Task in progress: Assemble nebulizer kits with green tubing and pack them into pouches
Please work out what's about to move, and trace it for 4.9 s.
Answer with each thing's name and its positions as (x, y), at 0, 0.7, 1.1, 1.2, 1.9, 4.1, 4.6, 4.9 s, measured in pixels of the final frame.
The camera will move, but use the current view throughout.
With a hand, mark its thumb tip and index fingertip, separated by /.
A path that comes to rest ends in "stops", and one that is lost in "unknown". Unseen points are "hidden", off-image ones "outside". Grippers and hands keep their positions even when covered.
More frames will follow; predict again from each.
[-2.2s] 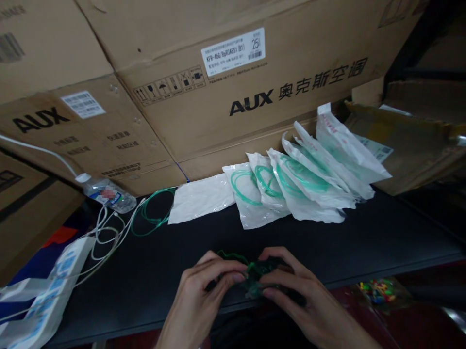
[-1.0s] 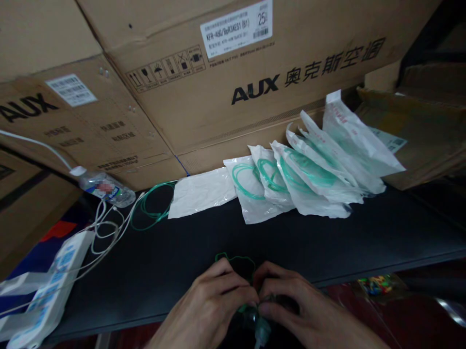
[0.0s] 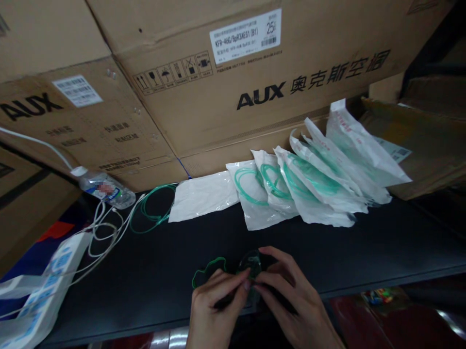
clear nebulizer mask with green strap: (251, 274) (252, 288) (240, 284) (242, 286) (258, 272) (282, 256) (291, 266) (286, 260)
coiled green tubing: (154, 208) (154, 208) (154, 208) (154, 208) (154, 208) (172, 288) (201, 281) (204, 276)
left hand: (248, 281)/(254, 272) (246, 293)/(259, 283) (235, 290)/(245, 281) (237, 288)/(246, 279) (234, 261)/(239, 270) (209, 245)/(206, 253) (219, 243)/(227, 237) (229, 240)/(233, 240)
right hand: (265, 284)/(255, 281) (266, 280)/(255, 284) (283, 275)/(279, 281) (279, 277)/(274, 282) (260, 280)/(248, 267) (289, 253)/(277, 249) (294, 252)/(285, 266) (291, 248)/(279, 258)

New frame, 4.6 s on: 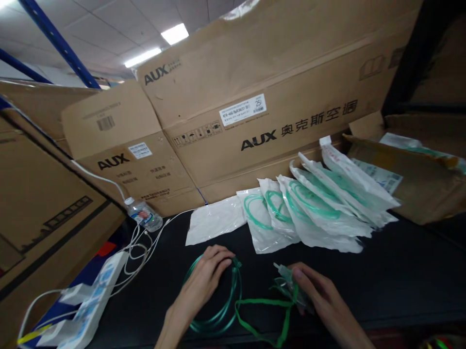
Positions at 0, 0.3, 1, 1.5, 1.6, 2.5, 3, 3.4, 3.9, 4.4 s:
clear nebulizer mask with green strap: (291, 286) (287, 280) (266, 272) (264, 274) (264, 274) (264, 275) (264, 274) (265, 277) (266, 275) (266, 273)
coiled green tubing: (213, 296) (217, 290) (212, 272) (208, 273) (208, 272) (208, 270) (209, 272) (210, 273) (215, 268) (242, 276)
left hand: (229, 262)/(237, 258) (239, 261)/(242, 261) (249, 252)/(255, 254) (248, 258)/(255, 259) (248, 259)/(255, 259) (250, 265)/(258, 259) (250, 264)/(254, 262) (251, 264)/(254, 267) (250, 265)/(259, 266) (252, 264)/(255, 265)
right hand: (290, 270)/(288, 288) (288, 267)/(283, 280) (265, 268)/(263, 273) (256, 273)/(259, 279) (257, 271)/(258, 277) (255, 266)/(257, 280) (254, 263)/(257, 280) (256, 269)/(257, 281) (257, 266)/(258, 280) (258, 268)/(255, 277)

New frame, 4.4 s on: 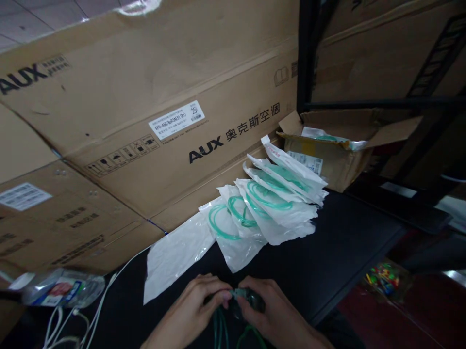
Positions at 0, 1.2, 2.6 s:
clear nebulizer mask with green strap: (245, 300) (256, 294) outside
coiled green tubing: (218, 326) (200, 321) (208, 338)
left hand: (228, 296)/(233, 294) (243, 333)/(237, 314) (187, 334)/(196, 324)
right hand: (236, 299)/(235, 312) (249, 274)/(251, 292) (268, 324)/(253, 323)

